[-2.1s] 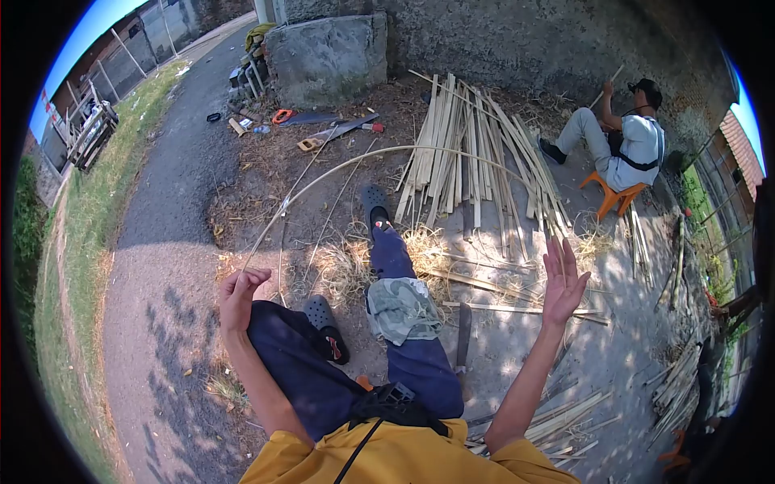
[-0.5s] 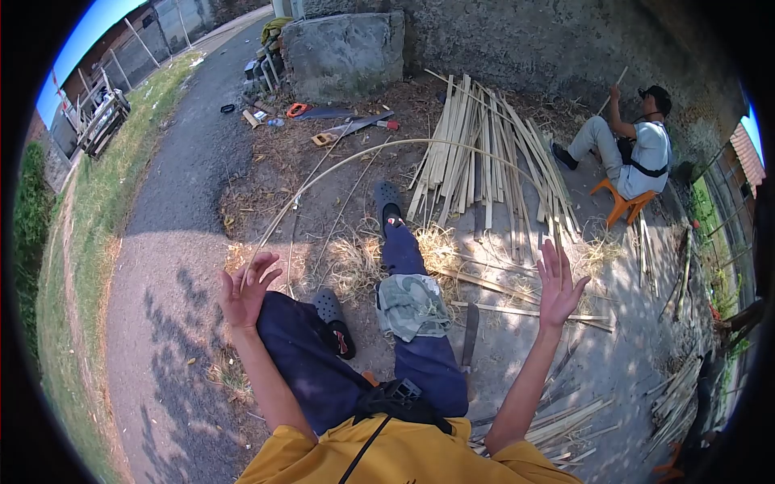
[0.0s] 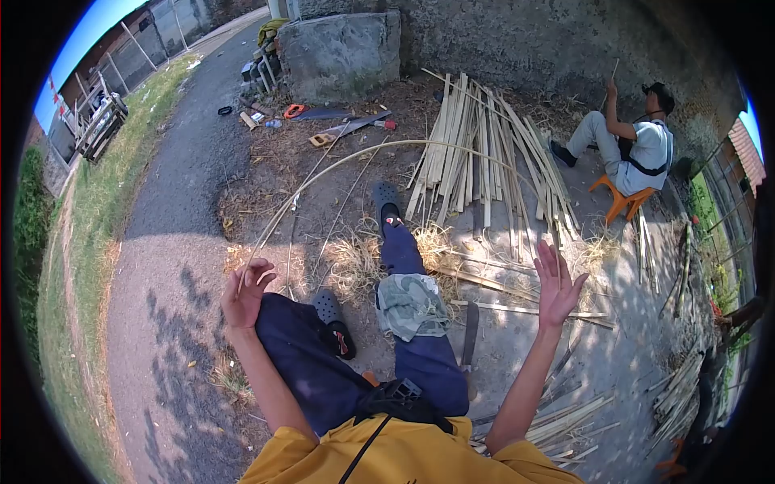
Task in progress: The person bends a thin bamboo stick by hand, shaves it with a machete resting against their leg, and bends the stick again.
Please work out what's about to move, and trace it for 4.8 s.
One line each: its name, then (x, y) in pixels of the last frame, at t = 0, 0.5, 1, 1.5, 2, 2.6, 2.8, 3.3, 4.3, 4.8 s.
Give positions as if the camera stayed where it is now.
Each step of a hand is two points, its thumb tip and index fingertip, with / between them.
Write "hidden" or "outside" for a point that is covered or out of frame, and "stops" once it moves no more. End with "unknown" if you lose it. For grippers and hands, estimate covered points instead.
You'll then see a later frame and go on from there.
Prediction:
thin bamboo stick: (407, 142) (412, 142) (408, 140) (402, 138) (403, 141) (416, 296) (412, 349) (413, 340) (405, 311) (412, 312)
left hand: (227, 267)/(247, 285) (234, 266)/(245, 284) (235, 267)/(243, 285) (230, 267)/(241, 282) (231, 265)/(241, 282) (220, 310)/(225, 306) (205, 323)/(201, 302) (399, 337)/(399, 333) (403, 315)/(404, 304) (409, 318)/(412, 317)
right hand: (587, 270)/(554, 242) (580, 269)/(555, 246) (563, 264)/(556, 250) (556, 264)/(549, 249) (559, 265)/(552, 251) (595, 288)/(586, 290) (600, 304)/(591, 310) (570, 284)/(562, 291) (457, 374)/(474, 372) (466, 364)/(474, 369)

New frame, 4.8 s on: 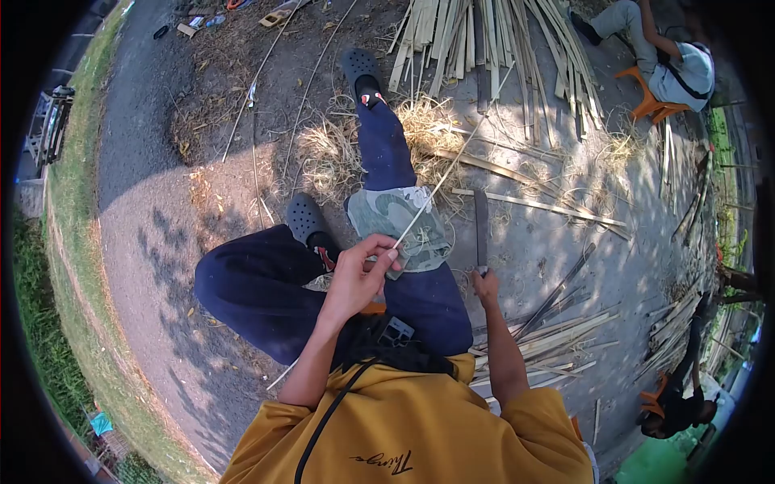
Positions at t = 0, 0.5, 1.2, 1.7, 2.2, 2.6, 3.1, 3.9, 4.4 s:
thin bamboo stick: (397, 244) (387, 251) (408, 230) (395, 256) (389, 258) (372, 282) (337, 329) (301, 294) (300, 281)
machete with wooden handle: (482, 240) (530, 240) (364, 225) (373, 220) (372, 213) (372, 212) (374, 212) (571, 205) (607, 218)
left hand: (392, 255)/(397, 251) (381, 258)/(384, 249) (400, 247)/(400, 247) (391, 261)/(390, 265) (384, 261)/(383, 266) (370, 286)/(368, 291) (333, 331)/(330, 338) (238, 326)/(234, 325) (234, 301)/(221, 294)
right hand: (471, 267)/(479, 271) (523, 263)/(509, 272) (410, 252)/(431, 239) (414, 246)/(432, 237) (412, 245)/(431, 237) (411, 245)/(431, 233) (415, 241)/(434, 234) (505, 217)/(519, 213) (537, 213)/(550, 224)

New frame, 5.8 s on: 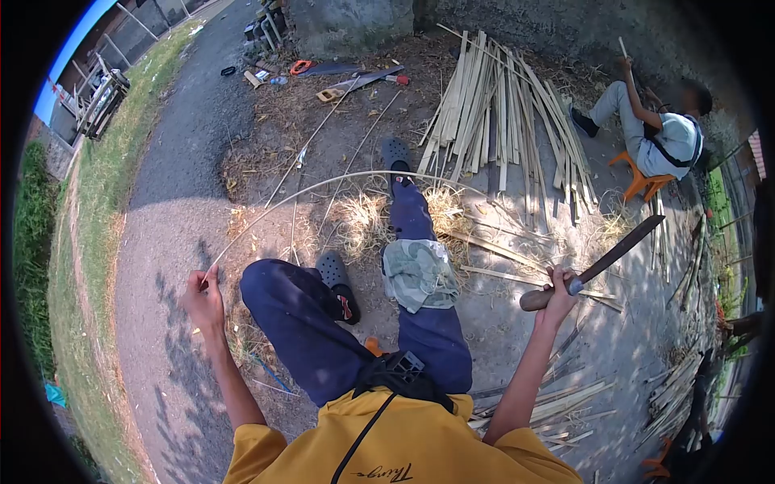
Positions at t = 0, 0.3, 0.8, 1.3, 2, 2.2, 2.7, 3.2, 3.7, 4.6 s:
thin bamboo stick: (390, 172) (400, 144) (406, 134) (401, 95) (403, 95) (402, 96) (387, 288) (402, 299) (409, 312) (372, 314)
machete with wooden handle: (598, 266) (593, 267) (596, 269) (592, 260) (593, 262) (593, 263) (639, 275) (639, 272) (640, 272) (649, 280)
left hand: (210, 264)/(209, 279) (227, 253)/(227, 265) (231, 254)/(233, 263) (231, 245)/(236, 249) (232, 245)/(237, 249) (231, 246)/(237, 252) (200, 292)/(191, 287) (242, 323)/(232, 303) (274, 340)/(269, 316) (279, 331)/(273, 326)
right hand: (558, 263)/(565, 274) (555, 260)/(561, 272) (556, 259)/(561, 271) (552, 252)/(556, 265) (554, 253)/(558, 266) (554, 254)/(559, 265) (603, 275)/(609, 282) (608, 270)/(614, 276) (607, 271)/(613, 278) (634, 267)/(627, 276)

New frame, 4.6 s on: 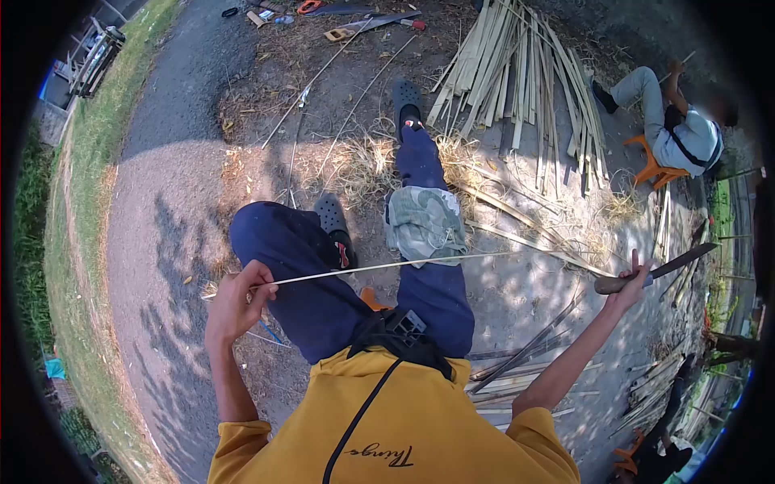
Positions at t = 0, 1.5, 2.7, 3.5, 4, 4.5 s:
thin bamboo stick: (375, 267) (437, 228) (310, 256) (382, 216) (388, 224) (390, 222)
machete with wooden handle: (660, 271) (402, 226) (466, 204) (611, 222) (586, 214) (588, 223)
left hand: (272, 284)/(265, 279) (414, 249)/(417, 261) (171, 373)/(177, 377) (208, 229)/(211, 227) (205, 229)/(206, 229) (201, 225)/(202, 225)
right hand: (647, 254)/(639, 262) (431, 257)/(449, 252) (462, 250)/(465, 259) (572, 229)/(573, 239) (553, 247)/(559, 247) (558, 249)/(567, 252)

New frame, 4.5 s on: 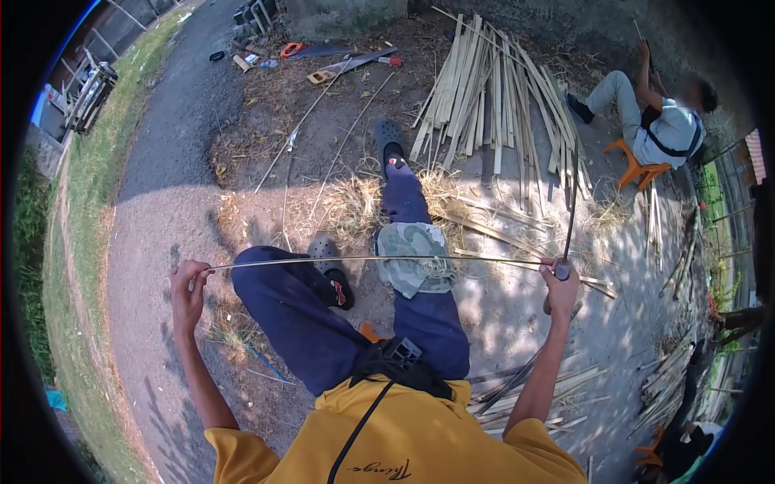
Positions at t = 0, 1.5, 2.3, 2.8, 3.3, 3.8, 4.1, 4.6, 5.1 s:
thin bamboo stick: (378, 258) (402, 154) (412, 97) (412, 104) (421, 94) (424, 91) (420, 92) (415, 56) (426, 60)
machete with wooden handle: (569, 236) (615, 255) (605, 255) (603, 255) (600, 257) (610, 265) (609, 267) (584, 251) (591, 259)
left hand: (204, 268)/(205, 268) (209, 224)/(197, 236) (240, 205)/(234, 224) (233, 208)/(228, 225) (246, 227)/(248, 223) (249, 234)/(255, 235) (249, 229)/(255, 230) (260, 227)/(270, 228) (227, 212)/(259, 215)
right hand: (543, 265)/(551, 266) (574, 243)/(581, 253) (574, 237)/(577, 248) (573, 236)/(577, 245) (576, 236)/(577, 244) (587, 244)/(587, 252) (589, 247)/(590, 250) (559, 239)/(562, 243) (573, 242)/(572, 238)

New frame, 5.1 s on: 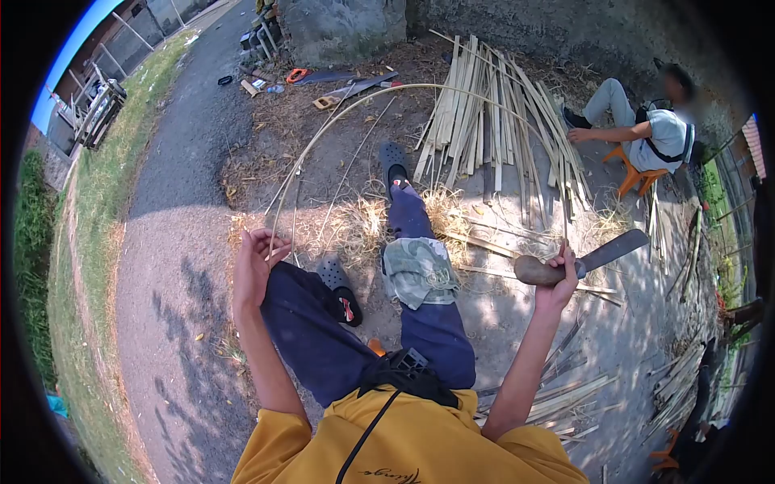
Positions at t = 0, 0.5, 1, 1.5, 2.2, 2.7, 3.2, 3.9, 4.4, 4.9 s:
thin bamboo stick: (421, 85) (418, 80) (422, 80) (423, 81) (431, 87) (448, 112) (445, 112) (438, 102) (441, 95) (426, 81)
machete with wooden handle: (589, 263) (584, 257) (583, 258) (584, 258) (596, 260) (614, 273) (609, 275) (604, 272) (606, 268) (595, 257)
left hand: (242, 227)/(273, 230) (238, 228)/(269, 231) (245, 228)/(269, 231) (251, 230)/(267, 232) (267, 234)/(271, 238) (272, 236)/(274, 240) (276, 239)/(277, 241) (271, 237)/(275, 238) (273, 240)/(278, 239) (265, 235)/(267, 227)
right hand: (570, 248)/(568, 244) (564, 242)/(563, 246) (565, 243)/(563, 245) (568, 244)/(565, 243) (586, 248)/(580, 243) (605, 258)/(600, 257) (601, 259)/(596, 257) (598, 257)/(590, 257) (595, 257)/(590, 257) (584, 246)/(580, 246)

